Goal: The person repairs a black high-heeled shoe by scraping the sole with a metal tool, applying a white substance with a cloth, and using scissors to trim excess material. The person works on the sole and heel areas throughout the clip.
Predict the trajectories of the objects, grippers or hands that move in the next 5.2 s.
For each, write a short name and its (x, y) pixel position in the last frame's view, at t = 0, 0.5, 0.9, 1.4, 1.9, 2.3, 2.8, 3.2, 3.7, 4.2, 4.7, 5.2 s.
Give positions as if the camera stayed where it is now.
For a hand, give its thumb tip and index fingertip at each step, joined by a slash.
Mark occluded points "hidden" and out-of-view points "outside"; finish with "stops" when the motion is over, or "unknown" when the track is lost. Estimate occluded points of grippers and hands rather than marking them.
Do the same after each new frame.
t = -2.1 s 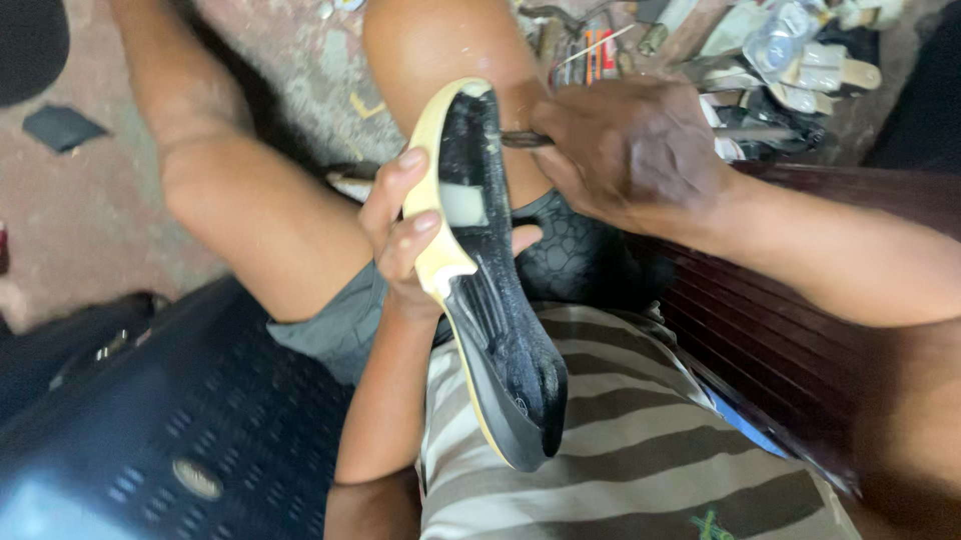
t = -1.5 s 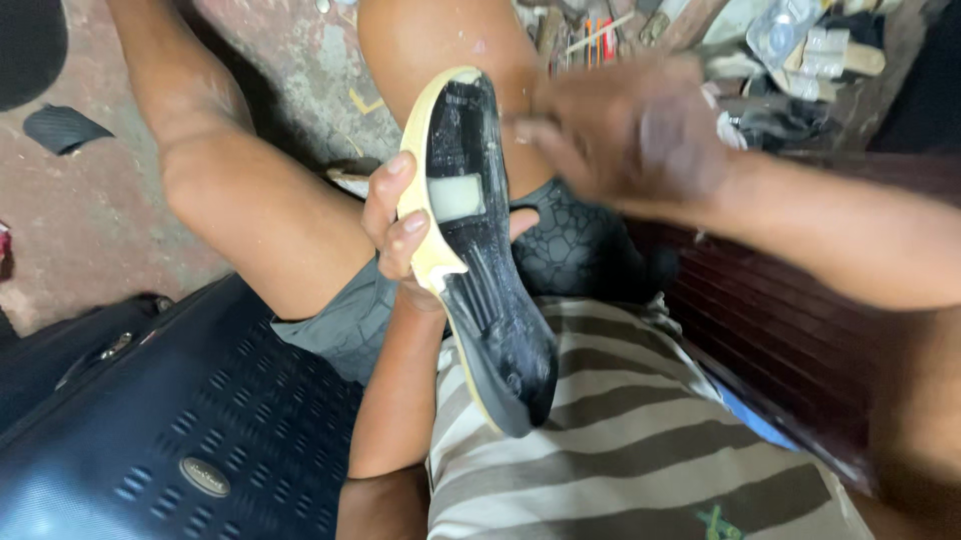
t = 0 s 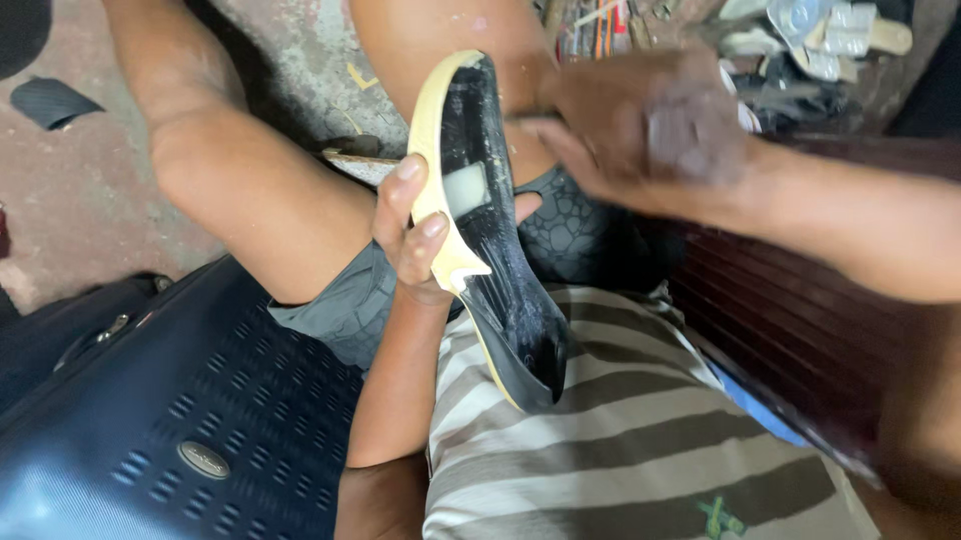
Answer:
black shoe sole with cream rim: (485, 233) (488, 233) (488, 225) (473, 230) (465, 232) (462, 224) (457, 224) (440, 223) (441, 223) (471, 244) (491, 228) (502, 202)
metal scissors: (631, 112) (656, 142) (654, 107) (647, 164) (644, 164) (649, 132) (650, 142) (641, 137) (638, 130) (628, 76) (625, 63) (636, 46)
left hand: (528, 189)/(428, 226) (525, 190)/(442, 219) (531, 190)/(440, 225) (530, 198)/(415, 223) (530, 197)/(399, 218) (532, 192)/(394, 214) (532, 187)/(380, 211) (526, 197)/(361, 196) (531, 203)/(358, 201) (571, 237)/(429, 163) (593, 190)/(496, 228) (522, 235)/(395, 164)
right hand: (559, 134)/(618, 125) (570, 142)/(579, 104) (527, 148)/(570, 136) (539, 193)/(577, 170) (551, 198)/(588, 172) (557, 162)/(583, 126) (552, 184)/(588, 157) (529, 157)/(577, 103) (527, 155)/(595, 127) (560, 128)/(568, 95) (561, 143)/(563, 71) (571, 126)/(575, 39)

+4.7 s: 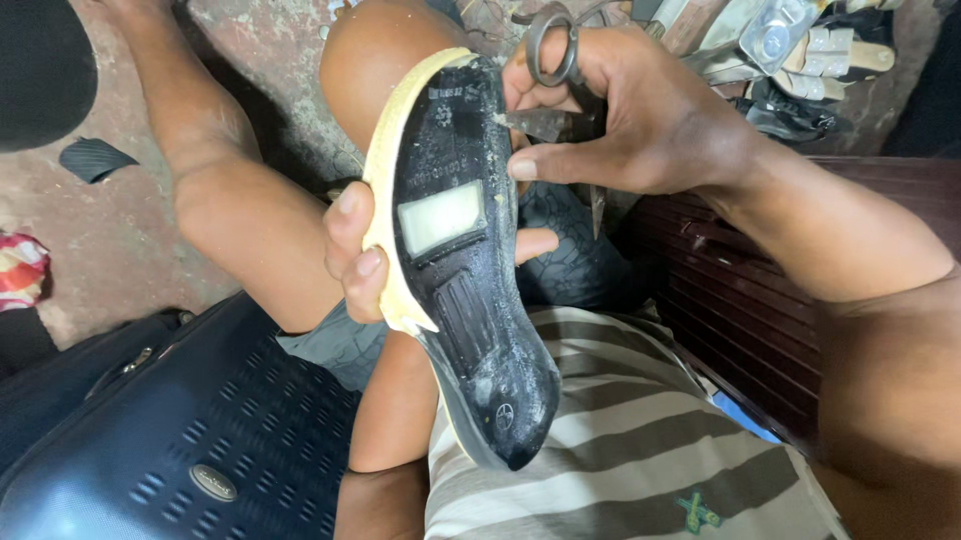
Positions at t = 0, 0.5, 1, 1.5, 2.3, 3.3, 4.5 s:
black shoe sole with cream rim: (456, 258) (474, 232) (465, 237) (457, 223) (442, 216) (434, 224) (434, 223)
metal scissors: (574, 105) (577, 93) (533, 136) (614, 164) (595, 139) (582, 157) (578, 156)
left hand: (555, 217)/(449, 261) (494, 261)/(376, 203) (386, 208)/(458, 170) (376, 213)/(439, 173) (372, 209)/(412, 159) (398, 220)/(410, 147) (403, 230)/(407, 136)
right hand: (524, 177)/(519, 115) (527, 164)/(523, 90) (507, 185)/(494, 117) (522, 199)/(525, 187) (525, 167)/(520, 151) (511, 191)/(496, 165) (509, 184)/(486, 162)

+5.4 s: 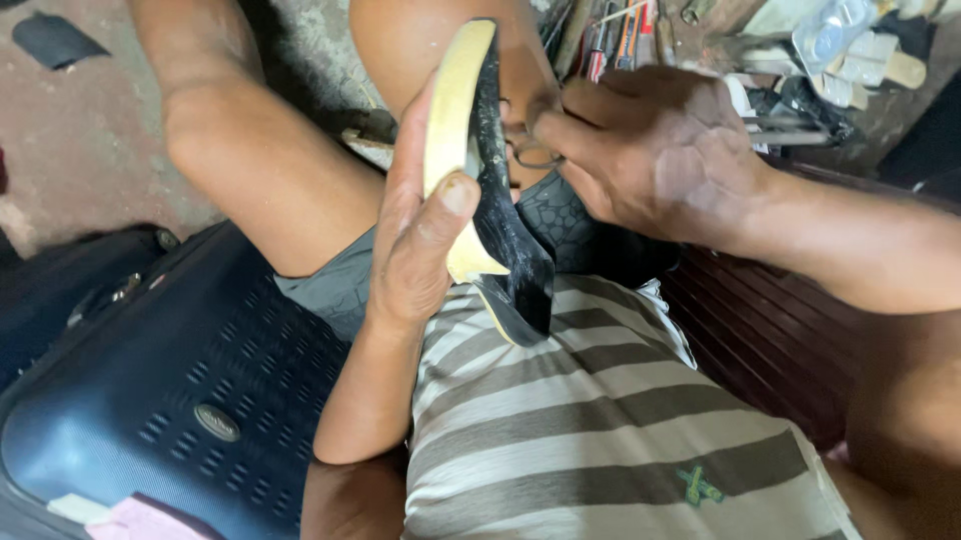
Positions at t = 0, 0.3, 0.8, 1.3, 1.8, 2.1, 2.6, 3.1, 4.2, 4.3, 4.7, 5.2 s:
metal scissors: (653, 135) (654, 135) (658, 118) (656, 135) (658, 146) (657, 123) (656, 133) (656, 148) (662, 113) stops
right hand: (561, 150)/(554, 128) (560, 150)/(555, 133) (566, 141)/(569, 126) (565, 154)/(557, 130) (579, 161)/(573, 145) (579, 149)/(577, 127) (555, 149)/(557, 134) (573, 161)/(562, 136) (576, 119)/(581, 104) (575, 127)/(582, 110) (565, 131)/(573, 115) (573, 147)/(574, 120)

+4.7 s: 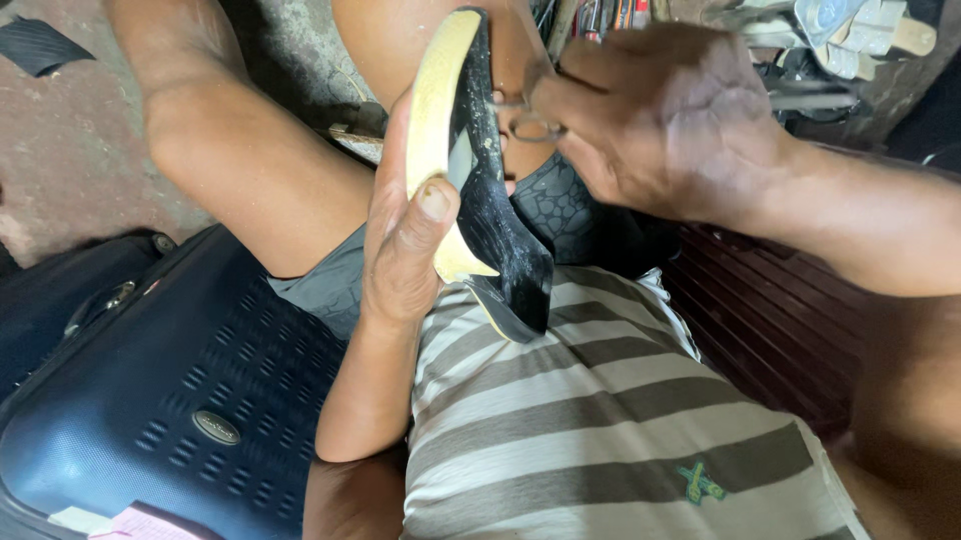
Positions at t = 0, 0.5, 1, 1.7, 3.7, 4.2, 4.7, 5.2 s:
black shoe sole with cream rim: (473, 177) (470, 175) (477, 179) (468, 174) (354, 64) (256, 94) (271, 66) (281, 52)
metal scissors: (653, 108) (653, 102) (647, 134) (646, 146) (672, 107) outside hidden hidden
left hand: (439, 194)/(447, 79) (434, 197)/(444, 81) (442, 198)/(449, 73) (425, 203)/(445, 85) outside outside (152, 41)/outside (191, 26)/outside
right hand: (553, 123)/(560, 106) (563, 139)/(561, 111) (550, 141)/(538, 114) (558, 177)/(545, 150) (559, 163)/(579, 140) outside (612, 69)/(617, 66) (557, 114)/(572, 116)

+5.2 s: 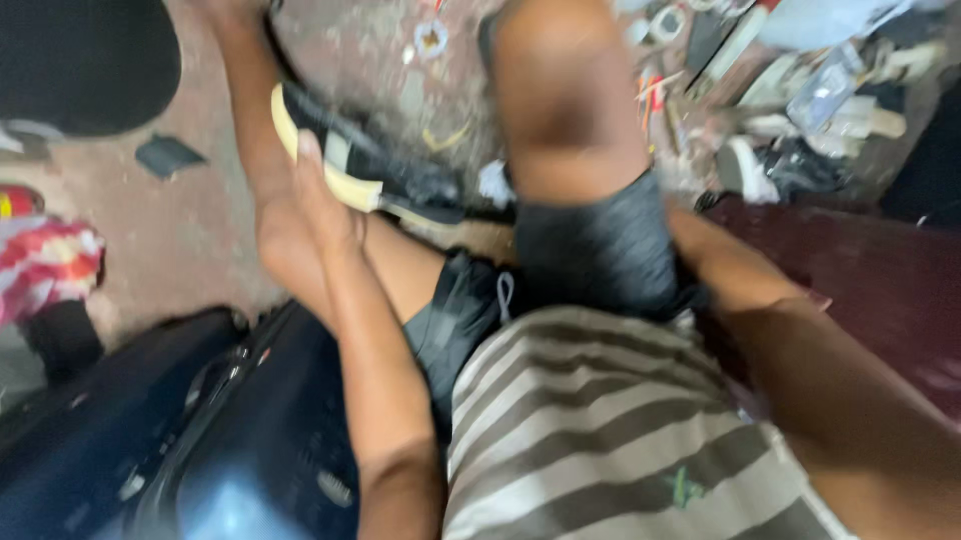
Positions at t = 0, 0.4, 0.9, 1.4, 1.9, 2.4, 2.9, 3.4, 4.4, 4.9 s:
black shoe sole with cream rim: (365, 162) (362, 149) (402, 121) (448, 169) (430, 106) stops
left hand: (303, 145)/(325, 122) (332, 119)/(351, 118) (380, 82)/(374, 65) (427, 132)/(417, 123) (378, 46)/(390, 67) (494, 69)/(498, 68) (561, 66)/(561, 64) (546, 68)/(549, 62) (560, 49)/(558, 38) (522, 60)/(505, 40)
right hand: (584, 205)/(598, 206) (593, 159)/(609, 167) (588, 142)/(597, 150) (565, 197)/(570, 200) (603, 214)/(610, 207) (590, 201)/(600, 201) (559, 58)/(567, 54) (560, 48)/(559, 48) (571, 50)/(566, 48) (567, 67)/(564, 66)

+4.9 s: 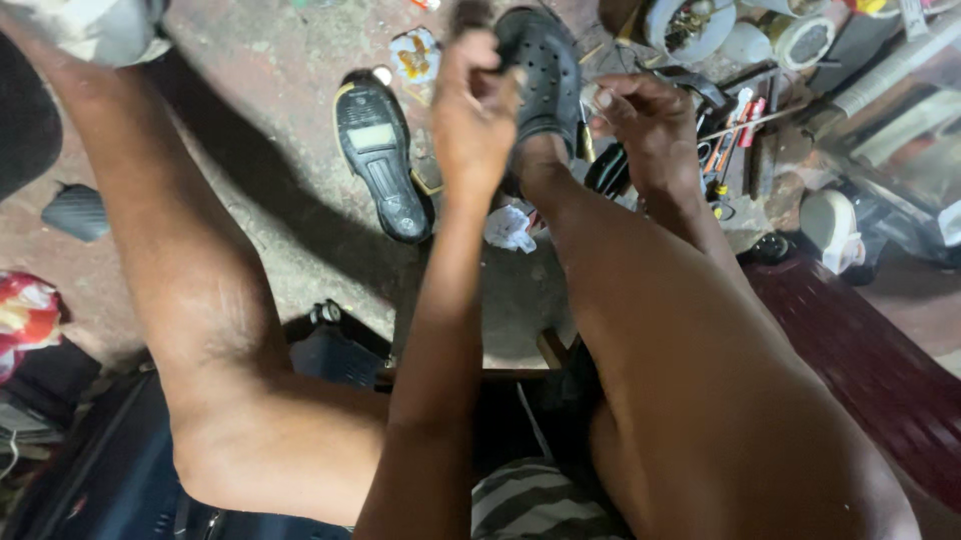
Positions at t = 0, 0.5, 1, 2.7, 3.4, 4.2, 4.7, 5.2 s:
black shoe sole with cream rim: (380, 156) (380, 156) (380, 156) (380, 156) (368, 138) outside outside outside
small white cloth: (595, 99) (627, 31) (579, 39) (581, 23) (667, 170) outside outside outside
small clear glass bottle: hidden (535, 7) (543, 85) (513, 10) (467, 174) outside hidden hidden
left hand: (527, 79)/(499, 44) (553, 9)/(514, 1) (537, 129)/(512, 34) (533, 3)/outside (388, 164)/(350, 162) outside/(382, 534) outside outside
right hand: (604, 95)/(599, 87) (629, 31)/(633, 29) (588, 35)/(587, 31) (601, 16)/(583, 19) (685, 187)/(678, 167) outside outside outside

